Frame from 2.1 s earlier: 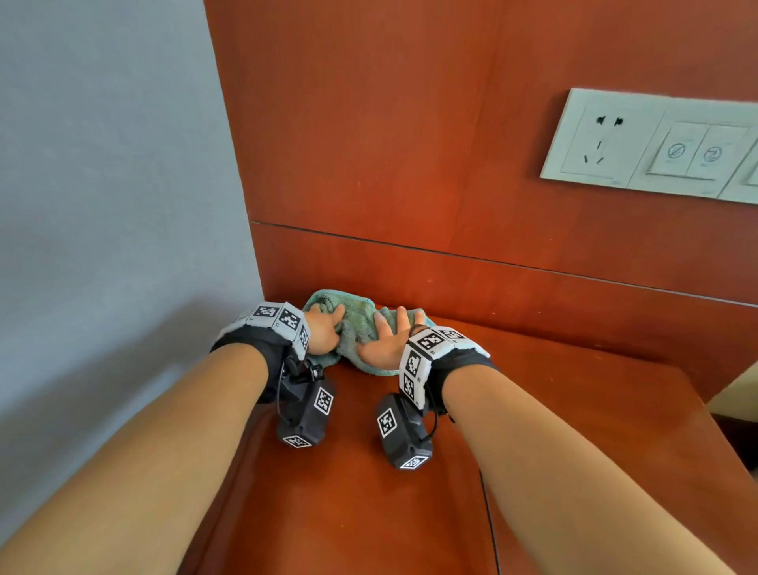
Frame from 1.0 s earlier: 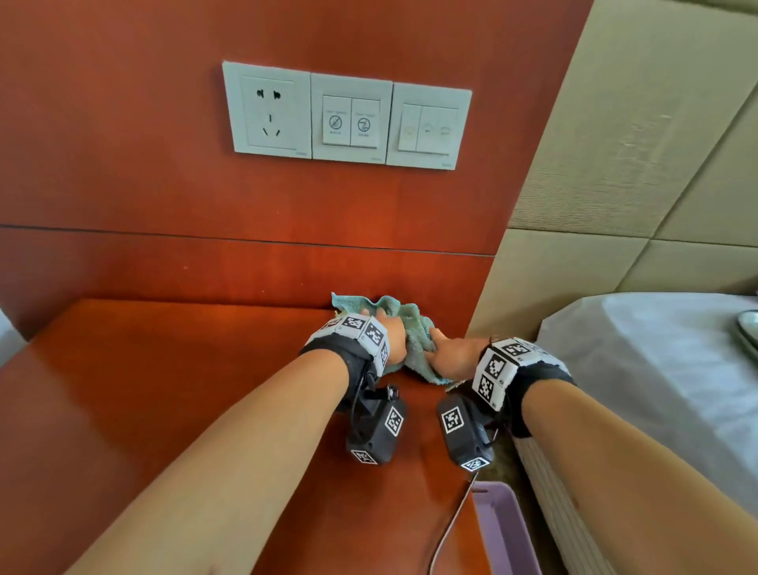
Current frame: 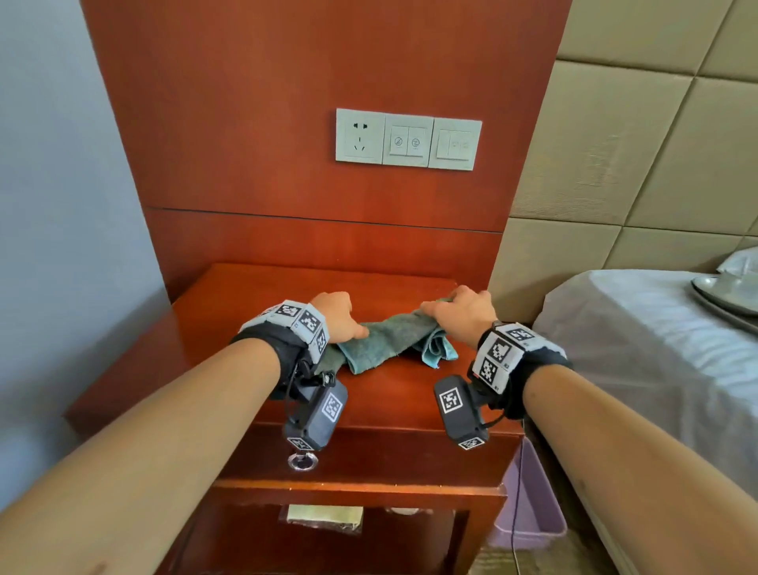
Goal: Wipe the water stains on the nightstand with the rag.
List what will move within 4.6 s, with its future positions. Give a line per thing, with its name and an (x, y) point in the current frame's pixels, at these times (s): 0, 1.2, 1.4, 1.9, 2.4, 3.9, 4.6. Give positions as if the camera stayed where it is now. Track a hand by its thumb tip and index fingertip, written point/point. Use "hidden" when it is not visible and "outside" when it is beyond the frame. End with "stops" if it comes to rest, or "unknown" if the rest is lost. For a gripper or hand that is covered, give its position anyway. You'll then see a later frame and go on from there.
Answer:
green-blue cleaning rag: (391, 339) (430, 379) (435, 360) (440, 301) (443, 278) (269, 270) (233, 269)
left hand: (370, 331)/(353, 324) (414, 397)/(426, 365) (417, 367)/(436, 338) (422, 303)/(441, 291) (423, 280)/(442, 271) (252, 270)/(267, 263) (205, 271)/(227, 262)
right hand: (421, 303)/(448, 302) (446, 377)/(442, 363) (443, 357)/(453, 345) (448, 297)/(458, 293) (454, 281)/(453, 278) (281, 269)/(288, 272) (245, 265)/(240, 262)

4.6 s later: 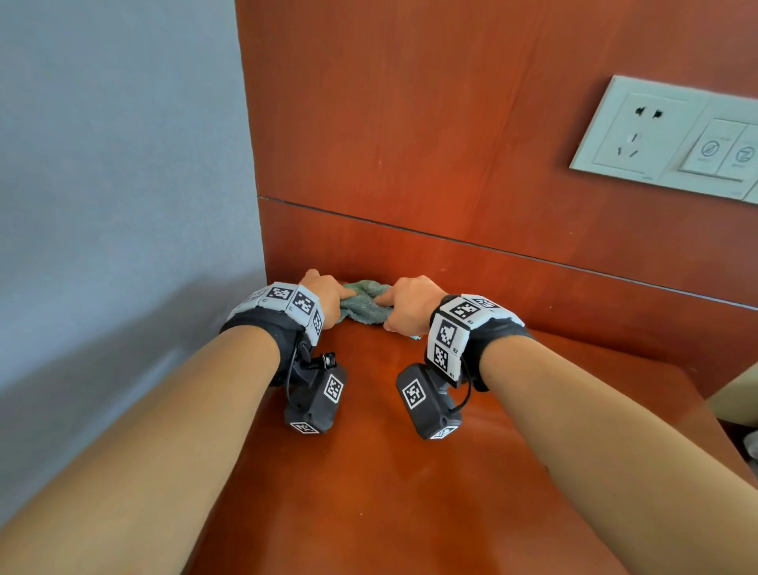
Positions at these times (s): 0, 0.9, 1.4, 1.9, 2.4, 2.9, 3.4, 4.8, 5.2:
green-blue cleaning rag: (365, 303) (268, 533) outside outside outside outside outside outside outside
left hand: (329, 302)/(354, 286) (219, 559)/(254, 492) outside/(375, 541) outside outside outside (719, 510)/(736, 568) outside outside/(645, 555)
right hand: (387, 308)/(374, 293) (316, 554)/(316, 531) outside outside outside outside outside outside/(705, 539) outside/(634, 508)

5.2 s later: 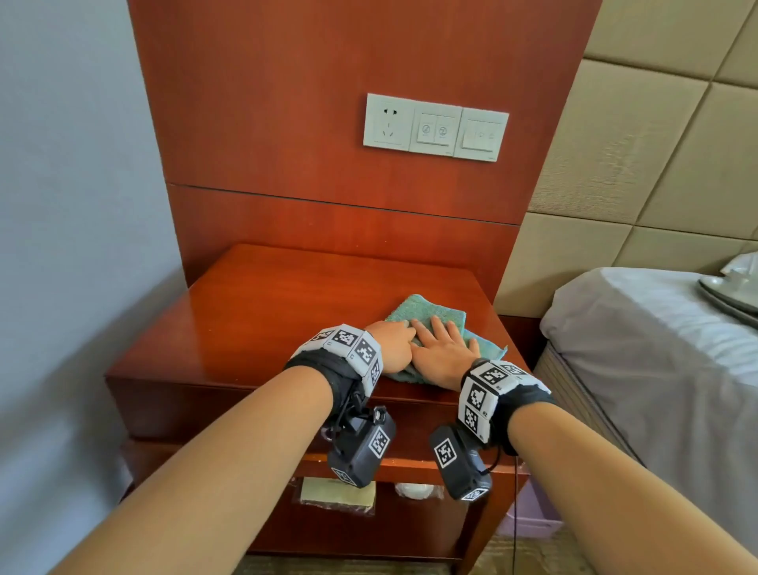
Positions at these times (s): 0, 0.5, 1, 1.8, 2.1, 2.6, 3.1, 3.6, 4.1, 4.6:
green-blue cleaning rag: (426, 334) (231, 332) (203, 328) (493, 358) (493, 352) (475, 307) (452, 279) (370, 271) (253, 260) (226, 273)
left hand: (406, 343)/(411, 330) (205, 339)/(214, 328) (178, 338)/(183, 313) (494, 375)/(480, 339) (484, 363)/(478, 330) (467, 314)/(466, 291) (448, 277)/(443, 262) (364, 266)/(360, 252) (242, 258)/(240, 246) (205, 276)/(205, 262)
right hand: (407, 341)/(413, 318) (215, 333)/(222, 316) (175, 330)/(189, 315) (490, 361)/(488, 344) (484, 348)/(484, 336) (470, 309)/(470, 297) (449, 276)/(448, 266) (366, 273)/(365, 258) (245, 260)/(250, 248) (215, 284)/(216, 266)

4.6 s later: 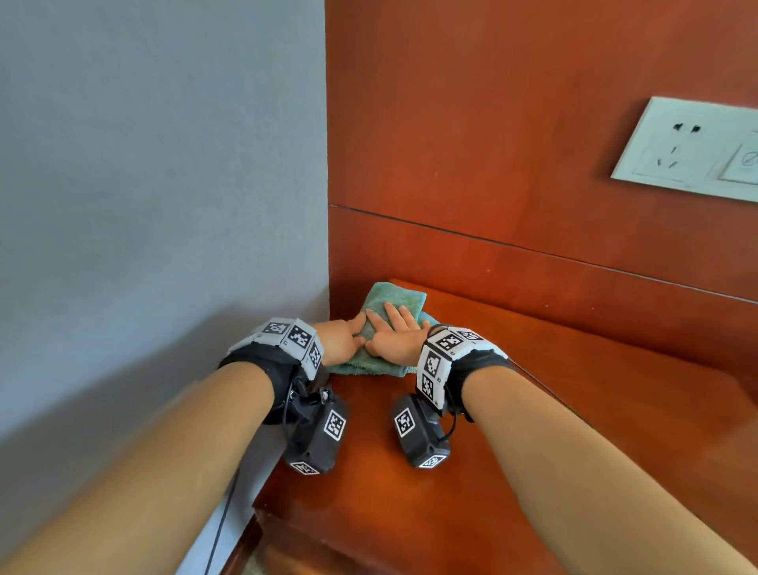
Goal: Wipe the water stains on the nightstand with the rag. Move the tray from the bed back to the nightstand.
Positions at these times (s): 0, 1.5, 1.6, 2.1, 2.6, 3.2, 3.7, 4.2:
green-blue cleaning rag: (381, 328) outside outside (406, 516) outside outside outside outside
left hand: (360, 336)/(359, 309) outside/(678, 555) outside/(635, 548) (366, 529)/(378, 463) outside outside outside outside
right hand: (368, 344)/(368, 312) outside/(682, 551) outside/(641, 543) (361, 559)/(389, 470) outside/(492, 558) outside outside outside

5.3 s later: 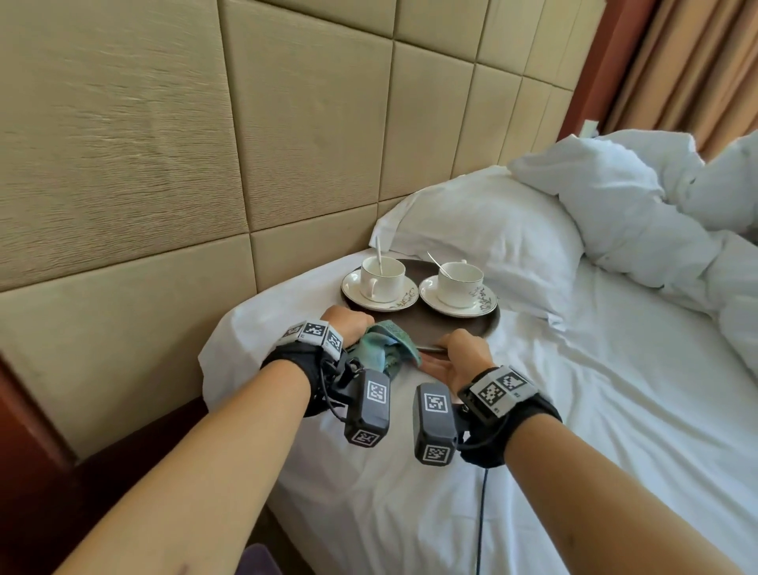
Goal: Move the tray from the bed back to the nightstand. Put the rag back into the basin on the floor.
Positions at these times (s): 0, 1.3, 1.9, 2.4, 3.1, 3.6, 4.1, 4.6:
green-blue cleaning rag: (381, 349) hidden hidden hidden hidden hidden outside outside
round dark tray with two teacups and saucers: (420, 307) outside hidden hidden hidden hidden hidden hidden

